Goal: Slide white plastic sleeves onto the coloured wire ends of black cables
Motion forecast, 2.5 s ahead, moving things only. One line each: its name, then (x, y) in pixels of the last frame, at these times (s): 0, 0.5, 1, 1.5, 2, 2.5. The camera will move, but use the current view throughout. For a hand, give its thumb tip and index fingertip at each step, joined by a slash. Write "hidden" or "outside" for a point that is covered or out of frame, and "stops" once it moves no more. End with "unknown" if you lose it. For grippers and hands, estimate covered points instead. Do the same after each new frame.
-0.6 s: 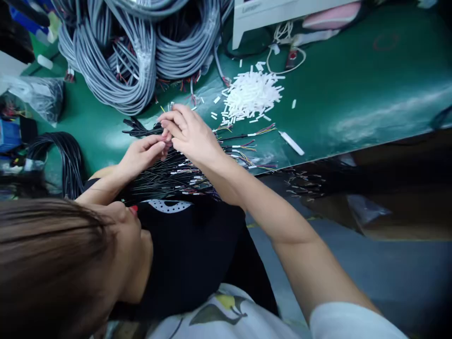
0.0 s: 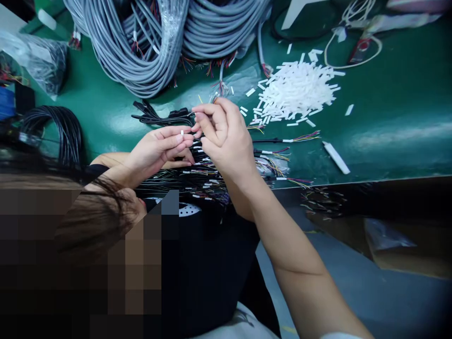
left hand: (187, 136)/(190, 129) (184, 134)/(188, 122) stops
right hand: (205, 123)/(195, 108) (204, 128)/(200, 107) (201, 135)/(181, 125) (200, 138)/(180, 128) (202, 129)/(190, 116) (199, 129)/(187, 115)

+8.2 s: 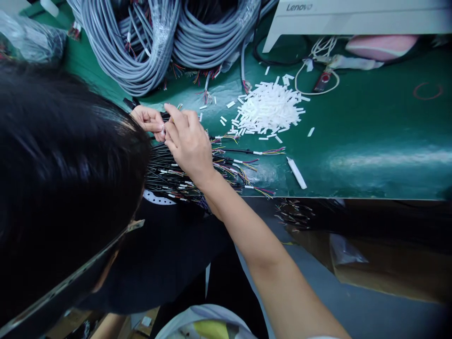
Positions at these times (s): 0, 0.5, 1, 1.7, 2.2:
black cable with coloured wire ends: (167, 123) (175, 122) (176, 119) (182, 111) (179, 107)
right hand: (170, 133)/(164, 106) (174, 129)/(170, 107) (171, 131)/(169, 106) (194, 133)/(183, 110) (186, 117)/(177, 111)

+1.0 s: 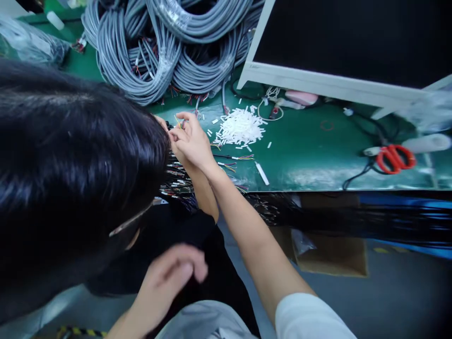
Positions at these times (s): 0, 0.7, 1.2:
black cable with coloured wire ends: (178, 127) (183, 122) (183, 118)
left hand: (194, 232)/(197, 226) (175, 120)/(173, 121) (172, 121)/(171, 122)
right hand: (174, 135)/(174, 117) (192, 139)/(184, 121) (187, 126)/(181, 121)

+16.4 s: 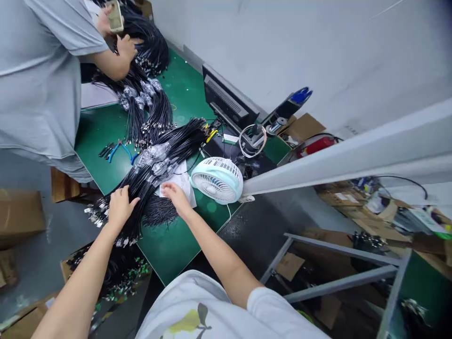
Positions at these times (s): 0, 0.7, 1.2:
bundle of black cables with plastic wrap: (152, 168) (161, 164) (157, 162)
left hand: (138, 196)/(127, 185) (142, 177)/(140, 175) (131, 177)/(137, 175)
right hand: (164, 189)/(162, 186) (183, 137)/(177, 141) unknown

